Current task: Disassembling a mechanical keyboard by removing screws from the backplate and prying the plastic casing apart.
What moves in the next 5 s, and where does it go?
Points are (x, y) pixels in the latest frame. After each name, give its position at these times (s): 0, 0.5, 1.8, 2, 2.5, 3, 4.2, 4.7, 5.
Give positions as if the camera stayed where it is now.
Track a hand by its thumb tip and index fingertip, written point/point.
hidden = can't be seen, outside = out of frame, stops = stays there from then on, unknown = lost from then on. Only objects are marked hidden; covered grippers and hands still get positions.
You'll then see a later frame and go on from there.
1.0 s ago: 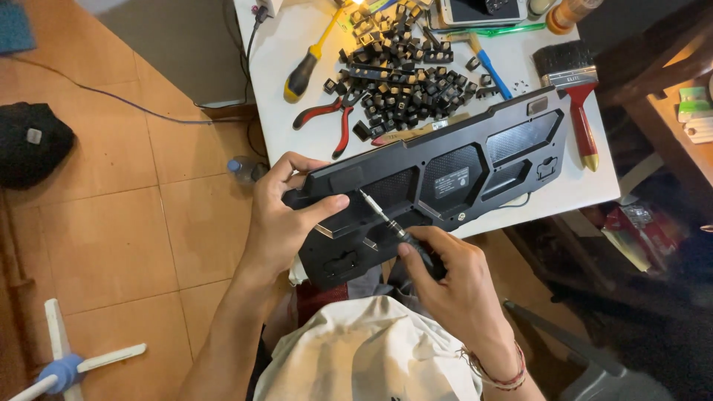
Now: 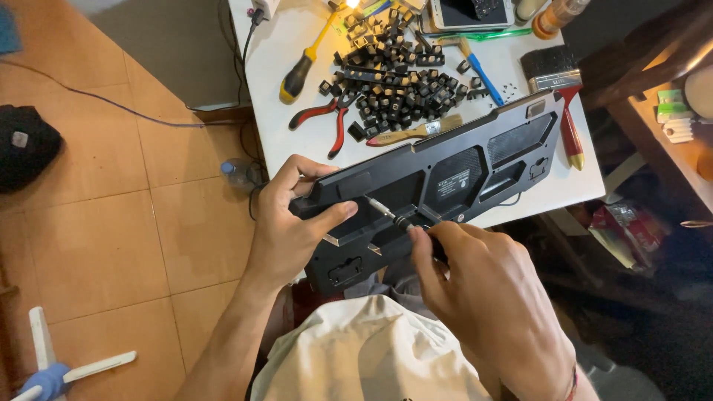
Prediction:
black precision screwdriver with silver shaft: (410, 228) (408, 227) (419, 232) (428, 235) (423, 234) (422, 234) (410, 233) (413, 235) (417, 237)
right hand: (413, 236)/(445, 274) (400, 239)/(423, 217) (424, 246)/(416, 239) (436, 251)/(426, 242) (429, 249)/(421, 239) (434, 253)/(418, 241) (420, 248)/(420, 241) (416, 254)/(412, 236) (420, 252)/(415, 236)

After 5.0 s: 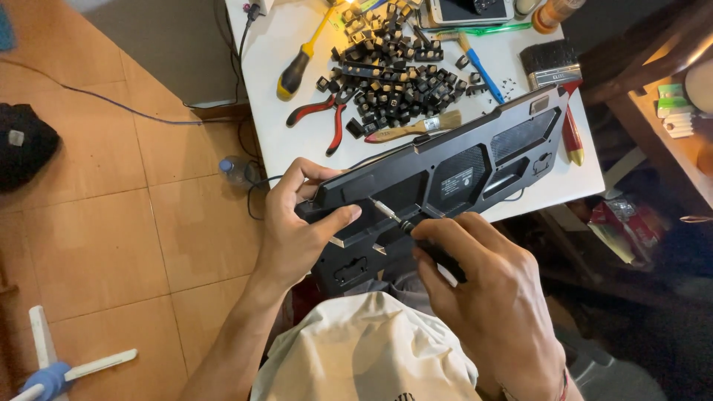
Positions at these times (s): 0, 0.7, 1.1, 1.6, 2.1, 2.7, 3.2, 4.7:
black keyboard without keycaps: (432, 189) (470, 198) (516, 200) (497, 164) (461, 133) (461, 108) (451, 96) (452, 98)
black precision screwdriver with silver shaft: (417, 235) (493, 237) (519, 261) (540, 210) (532, 165) hidden hidden hidden
left hand: (355, 207)/(337, 186) (387, 238)/(370, 226) (411, 279)/(407, 278) (445, 309)/(435, 297) (394, 149)/(394, 162) (384, 141)/(375, 179) (380, 136)/(376, 168) (430, 173)/(392, 154)
right hand: (419, 250)/(415, 234) (475, 237)/(467, 240) (469, 276)/(483, 259) (465, 251)/(468, 223) (476, 220)/(459, 183) (498, 163)/(467, 170) (481, 160)/(459, 182) (492, 190)/(446, 177)

